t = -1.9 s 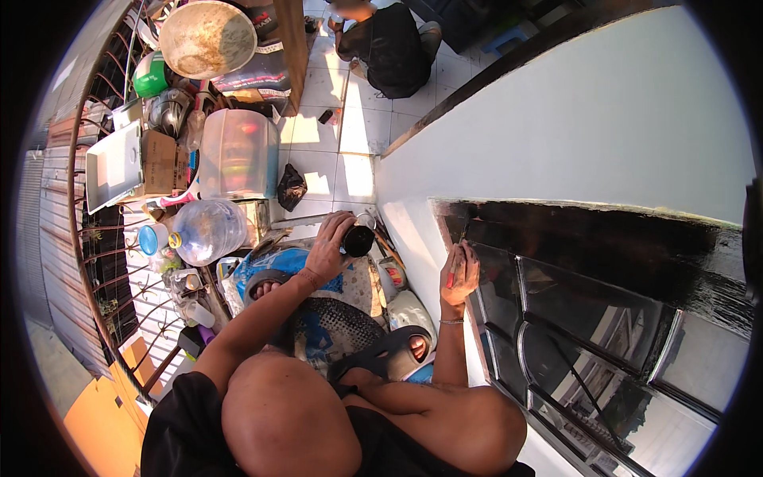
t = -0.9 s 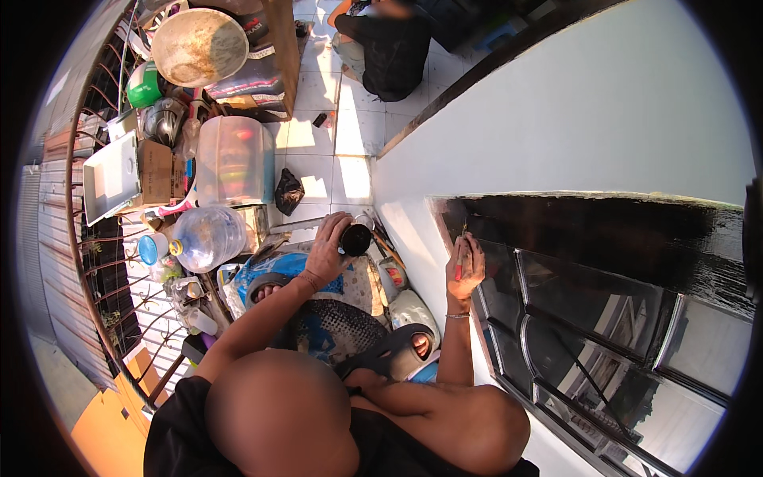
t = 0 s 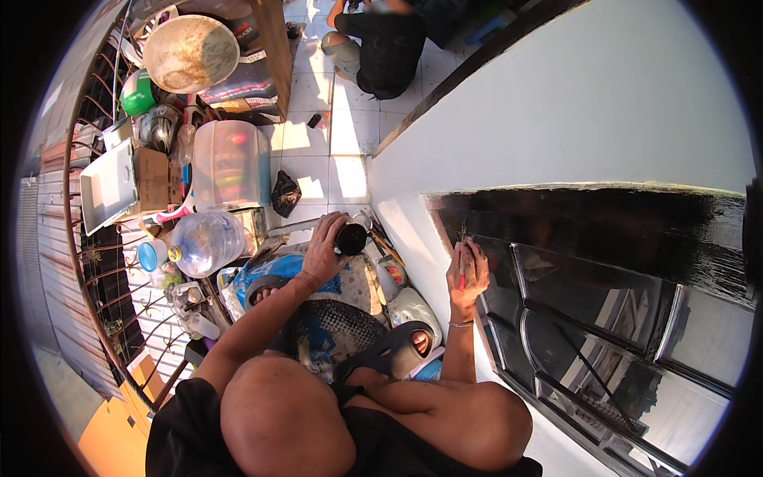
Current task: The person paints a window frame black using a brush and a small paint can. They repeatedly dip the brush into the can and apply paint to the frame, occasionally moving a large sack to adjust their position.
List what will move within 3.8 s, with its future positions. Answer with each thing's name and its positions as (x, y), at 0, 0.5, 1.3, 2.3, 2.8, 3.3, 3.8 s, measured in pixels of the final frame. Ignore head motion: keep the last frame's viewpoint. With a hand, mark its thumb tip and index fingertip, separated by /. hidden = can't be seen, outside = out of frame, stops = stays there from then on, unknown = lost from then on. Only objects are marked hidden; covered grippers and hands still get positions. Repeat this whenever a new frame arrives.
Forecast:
paintbrush with red-tipped handle: (461, 248) (487, 247) (455, 254) (446, 240) (431, 229) (433, 229) (444, 223)
right hand: (461, 247)/(463, 243) (483, 249)/(485, 249) (457, 253)/(455, 249) (426, 243)/(437, 237) (424, 226)/(429, 221) stops

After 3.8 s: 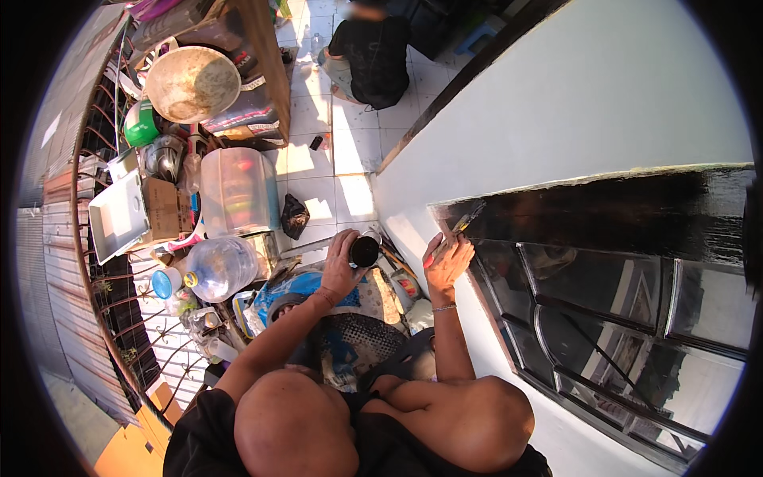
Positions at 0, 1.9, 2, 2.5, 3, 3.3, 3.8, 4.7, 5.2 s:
paintbrush with red-tipped handle: (455, 231) (437, 233) (443, 231) (444, 236) (447, 234) (447, 232) (446, 236) (454, 247) (459, 240)
right hand: (440, 235)/(447, 229) (439, 243)/(444, 236) (435, 241)/(439, 235) (434, 240)/(440, 238) (436, 244)/(438, 235) (436, 245)/(443, 236) (439, 249)/(438, 242) (446, 252)/(448, 248) (458, 249)/(456, 241)

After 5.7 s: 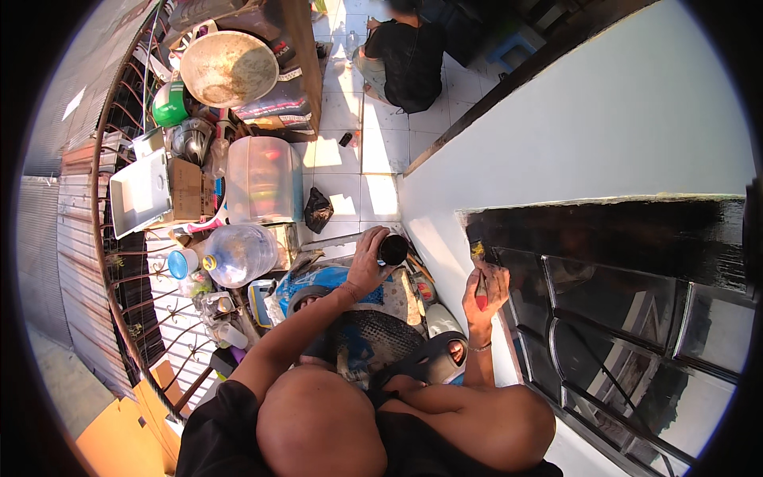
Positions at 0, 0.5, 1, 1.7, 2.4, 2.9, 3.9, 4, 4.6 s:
paintbrush with red-tipped handle: (479, 265) (427, 274) (424, 262) (435, 260) (439, 258) (431, 273) (437, 276) (449, 274) (463, 235)
small black paint can: (392, 249) (402, 249) (406, 252) (405, 243) (406, 244) (407, 241) (395, 237) (388, 240) (389, 261)
left hand: (391, 264)/(388, 229) (397, 266)/(398, 230) (403, 265)/(407, 231) (403, 259)/(402, 225) (405, 260)/(404, 226) (403, 258)/(402, 226) (401, 251)/(389, 222) (395, 254)/(383, 226) (383, 277)/(385, 242)
right hand: (474, 270)/(477, 259) (429, 280)/(430, 272) (416, 260)/(420, 252) (444, 261)/(439, 256) (448, 263)/(445, 258) (431, 284)/(430, 273) (435, 297)/(438, 286) (446, 292)/(449, 281) (458, 243)/(460, 239)

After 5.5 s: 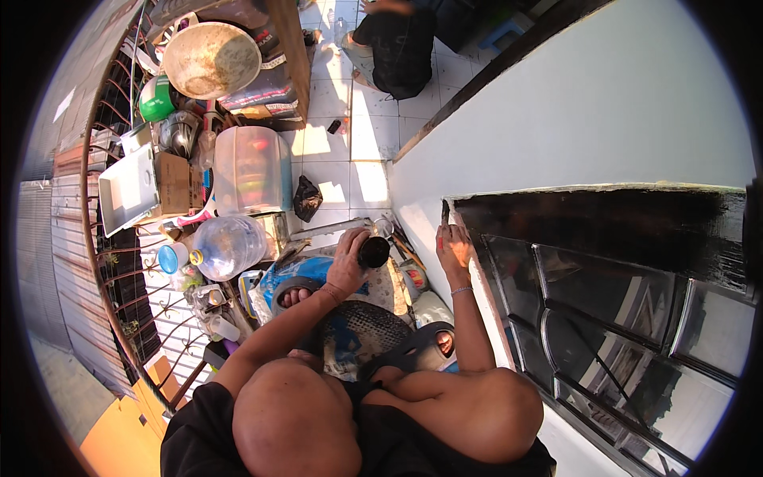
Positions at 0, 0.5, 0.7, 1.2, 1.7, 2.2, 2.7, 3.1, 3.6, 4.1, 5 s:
right hand: (441, 230)/(444, 224) (453, 226)/(455, 221) (445, 231)/(446, 226) (442, 224)/(445, 219) (451, 222)/(456, 218) (451, 218)/(457, 217) (449, 234)/(451, 231) (440, 236)/(441, 228) (447, 234)/(449, 230) (453, 240)/(455, 231) (456, 231)/(457, 227)

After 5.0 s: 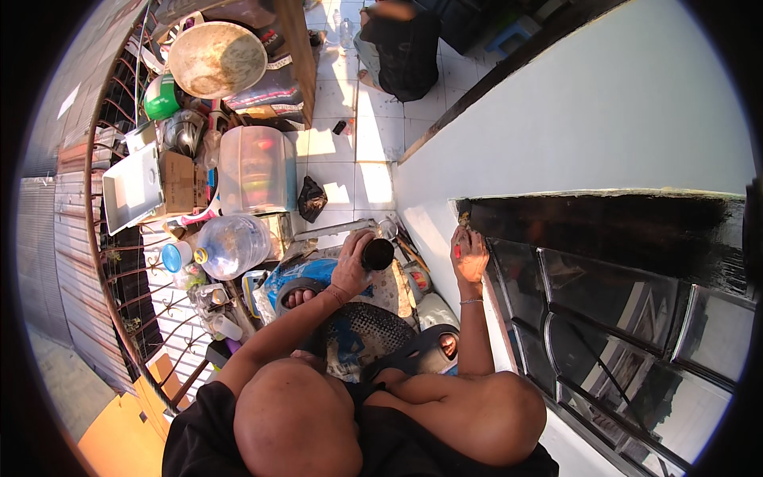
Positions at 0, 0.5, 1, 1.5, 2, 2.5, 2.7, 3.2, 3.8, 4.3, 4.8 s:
paintbrush with red-tipped handle: (463, 225) (456, 230) (454, 227) (476, 246) (498, 261) (429, 282) (421, 280) (376, 240) (326, 206) (398, 222) (415, 142)
small black paint can: (377, 254) (379, 254) (375, 255) (376, 255) (369, 252) (393, 252) (392, 256) (364, 234) (309, 206) (364, 222) (374, 140)
left hand: (373, 270)/(373, 234) (375, 271)/(375, 234) (372, 272)/(372, 235) (373, 272)/(373, 235) (373, 264)/(368, 233) (393, 269)/(392, 229) (392, 269)/(396, 232) (378, 246)/(377, 219) (329, 213)/(318, 191) (384, 260)/(369, 204) (276, 213)/(258, 190)
right hand: (460, 234)/(461, 230) (446, 241)/(455, 230) (452, 239)/(452, 230) (476, 246)/(478, 239) (494, 266)/(499, 260) (428, 287)/(434, 278) (413, 285)/(421, 276) (398, 282)/(428, 256) (465, 360)/(470, 360) (351, 262)/(360, 191) (348, 164)/(359, 124)

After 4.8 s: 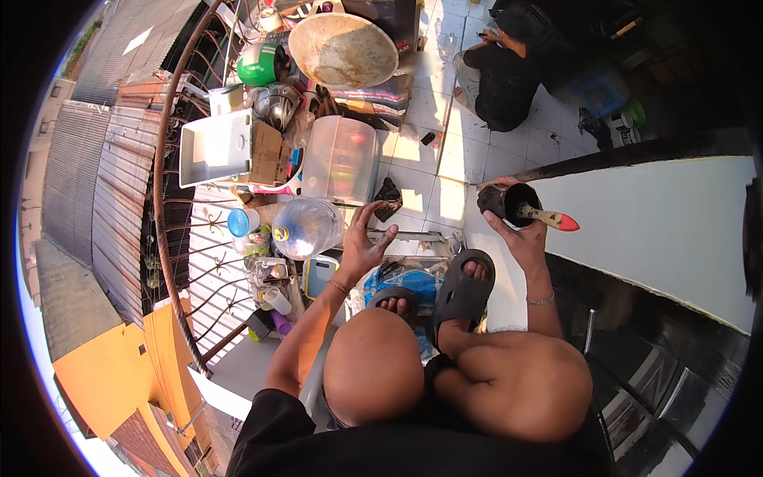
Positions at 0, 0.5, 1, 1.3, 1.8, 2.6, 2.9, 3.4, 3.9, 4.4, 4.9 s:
paintbrush with red-tipped handle: (542, 216) (548, 164) (577, 104) (587, 100) (621, 95) (649, 53) outside (461, 6) (378, 48) (277, 131) (260, 196)
small black paint can: (511, 203) (519, 154) (544, 96) (552, 94) (582, 87) (598, 49) (490, 7) (438, 31) (369, 77) (279, 154) (262, 206)
left hand: (398, 229)/(381, 201) (353, 276)/(348, 267) (323, 306)/(327, 305) (348, 286)/(336, 283) (365, 282)/(362, 278) (382, 282)/(381, 277) (386, 271)/(382, 268) (381, 303)/(374, 302) (374, 293)/(346, 283) (360, 279)/(347, 311) (494, 209)/(491, 210)
right hand: (486, 214)/(502, 184) (496, 163)/(509, 136) (525, 106)/(535, 85) (533, 105)/(544, 95) (562, 93)/(574, 83) (577, 48)/(597, 30) (483, 15)/outside (442, 39)/(426, 19) (383, 93)/(352, 82) (286, 168)/(276, 157) (273, 213)/(265, 204)

